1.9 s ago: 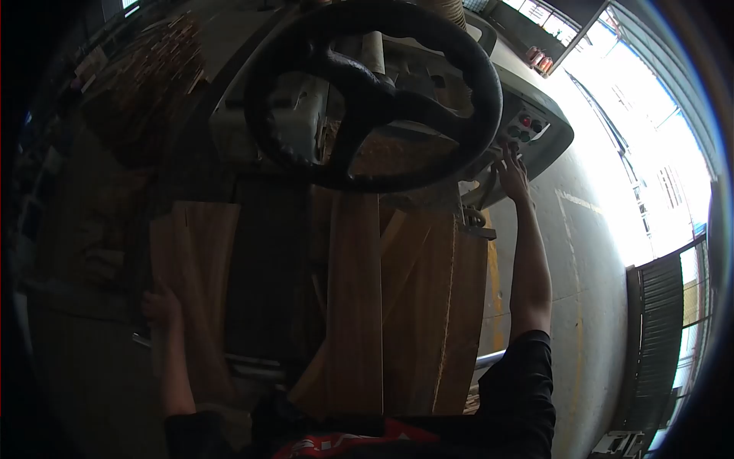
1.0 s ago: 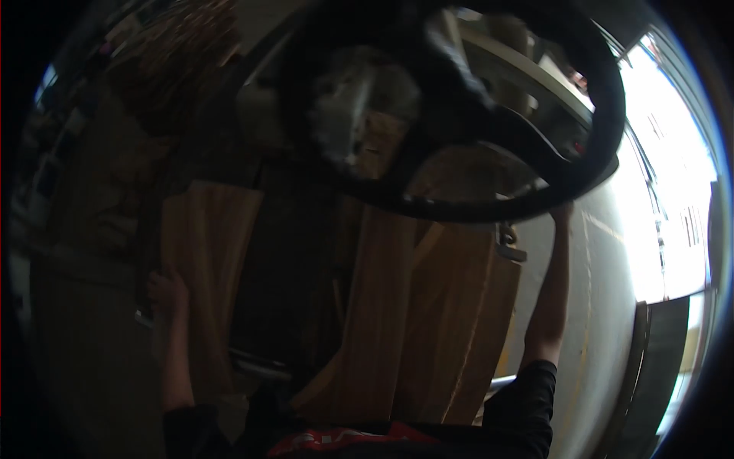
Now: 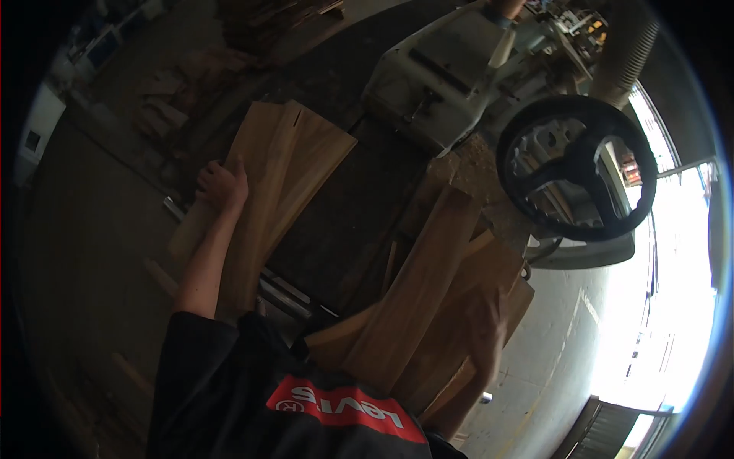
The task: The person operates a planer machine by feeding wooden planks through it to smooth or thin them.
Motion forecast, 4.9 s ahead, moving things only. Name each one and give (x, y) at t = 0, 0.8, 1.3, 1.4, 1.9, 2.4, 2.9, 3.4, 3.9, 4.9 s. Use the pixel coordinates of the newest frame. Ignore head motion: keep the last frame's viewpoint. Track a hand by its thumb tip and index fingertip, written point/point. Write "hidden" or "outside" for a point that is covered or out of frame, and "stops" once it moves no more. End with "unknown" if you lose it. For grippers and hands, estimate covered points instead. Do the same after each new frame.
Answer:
narrow plank with dark slit: (255, 207) (263, 209) (263, 215) (263, 216) (261, 212) (239, 217) (242, 213) (246, 225) (243, 225) (198, 177)
wide pale-striped plank: (287, 195) (287, 195) (287, 195) (287, 195) (287, 195) (287, 195) (287, 195) (287, 195) (287, 195) (248, 217)
left hand: (240, 157)/(214, 163) (289, 211)/(246, 157) (291, 215)/(242, 167) (292, 216)/(242, 166) (284, 214)/(239, 166) (257, 220)/(222, 174) (257, 220)/(223, 172) (263, 221)/(225, 174) (268, 219)/(224, 173) (216, 183)/(204, 135)
right hand: (470, 314)/(487, 291) (445, 324)/(465, 310) (446, 324)/(465, 310) (446, 325)/(465, 311) (519, 279)/(537, 264) (562, 240)/(580, 230) (581, 246)/(595, 232) (565, 259)/(579, 251) (527, 281)/(537, 264) (256, 293)/(259, 296)

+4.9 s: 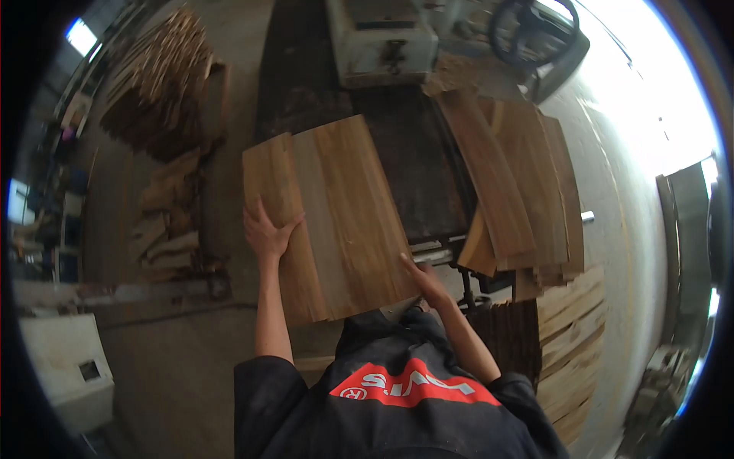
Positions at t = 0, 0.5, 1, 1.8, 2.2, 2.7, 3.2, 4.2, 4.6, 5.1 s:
narrow plank with dark slit: (281, 227) (290, 227) (374, 213) (389, 190) stops
wide pale-striped plank: (346, 218) (454, 213) (544, 193) (535, 170) stops
black three-spoke handwheel: (532, 25) (532, 25) (532, 25) (535, 27) (519, 27) (536, 27) (519, 25) (516, 28) (540, 23) (524, 27)
left hand: (302, 216)/(256, 197) (311, 222)/(269, 197) (404, 198)/(358, 174) (418, 175)/(372, 151) (416, 178)/(371, 156) (416, 176)/(372, 155) (413, 177)/(373, 157) (407, 179)/(376, 161) (404, 179)/(373, 161) (400, 177)/(372, 161)
right hand: (402, 257)/(399, 265) (499, 273)/(492, 277) (579, 228)/(573, 233) (545, 19)/outside (556, 13)/(549, 14) outside (547, 34)/(534, 29) (524, 40)/(504, 28) outside (562, 12)/(548, 6)

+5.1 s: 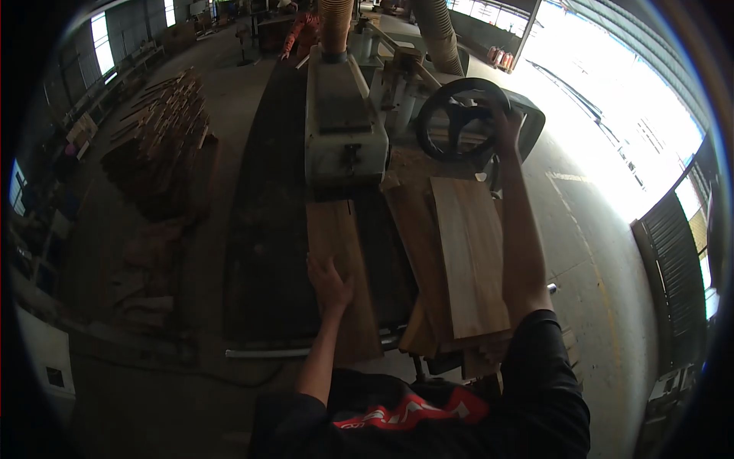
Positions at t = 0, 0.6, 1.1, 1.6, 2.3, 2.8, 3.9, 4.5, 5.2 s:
narrow plank with dark slit: (341, 279) (340, 277) (341, 271) (337, 283) (343, 252) (350, 219) (345, 194) (363, 163) hidden
left hand: (352, 269)/(327, 254) (354, 268)/(331, 257) (357, 274)/(330, 258) (377, 364)/(356, 306) (369, 337)/(348, 279) (365, 294)/(344, 240) (362, 245)/(348, 205) (416, 157)/(409, 153) (420, 160)/(410, 157)
right hand: (491, 96)/(481, 93) (451, 103)/(442, 75) (463, 104)/(462, 92) (470, 99)/(465, 89) (473, 100)/(470, 83) (469, 101)/(472, 85) (467, 103)/(468, 92) (465, 106)/(469, 88) (473, 103)/(481, 98)

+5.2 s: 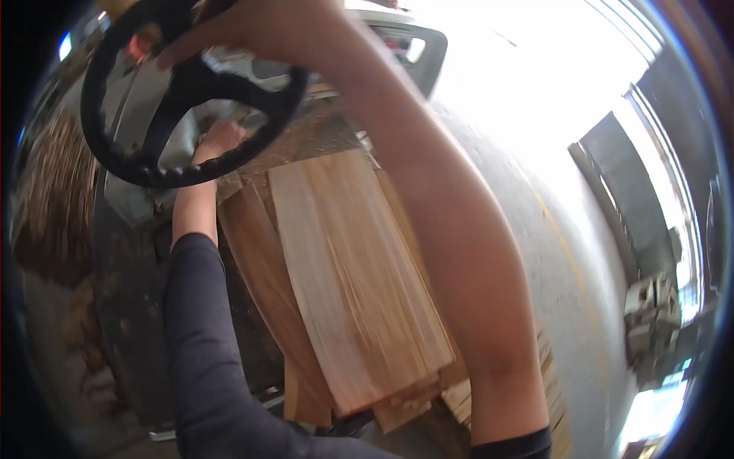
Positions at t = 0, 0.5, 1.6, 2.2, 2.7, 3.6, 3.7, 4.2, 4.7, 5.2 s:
wide pale-striped plank: (358, 275) (358, 275) (196, 416) (169, 387) (137, 376) (83, 301) (87, 305) (57, 390) stops
reddish-brown plank: (270, 293) (270, 293) (270, 293) (270, 293) (270, 293) (270, 293) (270, 293) (275, 297) (221, 377) (191, 392)
black three-spoke handwheel: (193, 80) (199, 121) stops
left hand: (259, 145)/(248, 144) (185, 263)/(200, 265) (215, 458)/(179, 408) (240, 446)/(188, 404) (223, 422)/(169, 379) (182, 350)/(141, 305) (179, 342)/(140, 298) (155, 332)/(136, 324) outside/(164, 428) (258, 458)/(198, 422)
right hand: (185, 45)/(219, 21) (238, 73)/outside (262, 395)/(262, 368) (239, 400)/(234, 374) (221, 379)/(211, 351) (182, 292)/(180, 272) (179, 283)/(178, 263) (280, 347)/(297, 307) (252, 391)/(238, 387) (231, 391)/(227, 384)

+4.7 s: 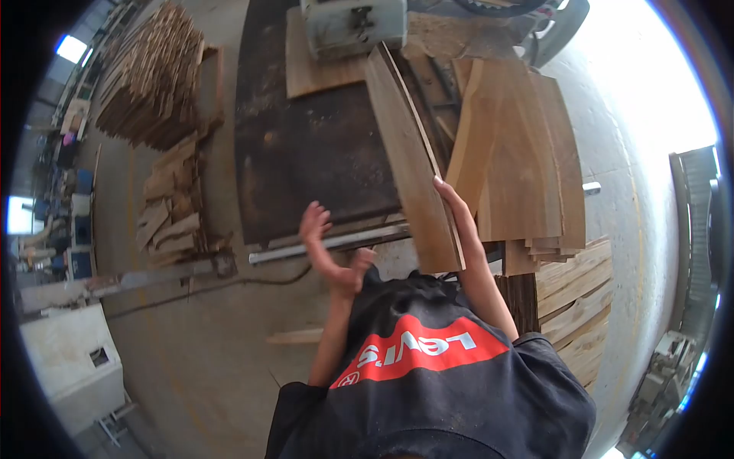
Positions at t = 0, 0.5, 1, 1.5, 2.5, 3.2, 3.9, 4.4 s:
reddish-brown plank: (415, 161) (357, 184) (364, 158) (366, 130) (362, 75) (359, 66) (359, 66) hidden
curved narrow yellow plank: (473, 149) (473, 149) (473, 149) (473, 149) (473, 149) (436, 149) (361, 157) (366, 150)
left hand: (378, 250)/(319, 210) (386, 277)/(345, 223) (381, 247)/(354, 199) (389, 218)/(357, 171) (369, 136)/(343, 99) (426, 258)/(408, 201) (392, 246)/(364, 197) (386, 237)/(364, 185)
right hand: (438, 180)/(413, 184) (387, 200)/(377, 199) (375, 207)/(390, 175) (377, 180)/(392, 150) (362, 104)/(377, 78) (426, 190)/(455, 155) (383, 208)/(390, 179) (383, 200)/(389, 174)

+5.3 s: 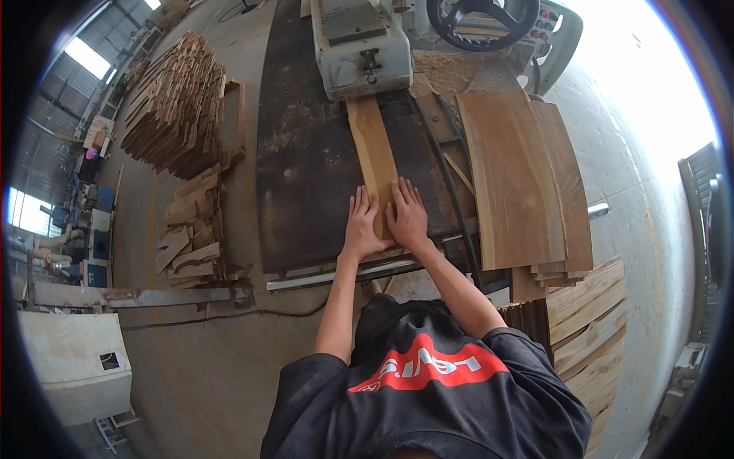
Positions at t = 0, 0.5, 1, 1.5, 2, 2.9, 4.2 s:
curved narrow yellow plank: (374, 161) (370, 134) (364, 119) (370, 112) (370, 112) hidden hidden
wide golden-brown plank: (514, 178) (514, 178) (514, 178) (514, 178) (512, 177) (375, 189) (351, 157)
left hand: (396, 239)/(373, 192) (395, 214)/(372, 169) (384, 192)/(364, 150) (374, 166)/(351, 143) (365, 163)/(350, 147) (414, 287)/(382, 235) (374, 243)/(346, 183)
right hand: (390, 203)/(396, 180) (384, 177)/(391, 157) (376, 156)/(383, 137) (423, 169)/(442, 138) (492, 190)/(541, 171) (387, 231)/(405, 199) (378, 191)/(387, 165)

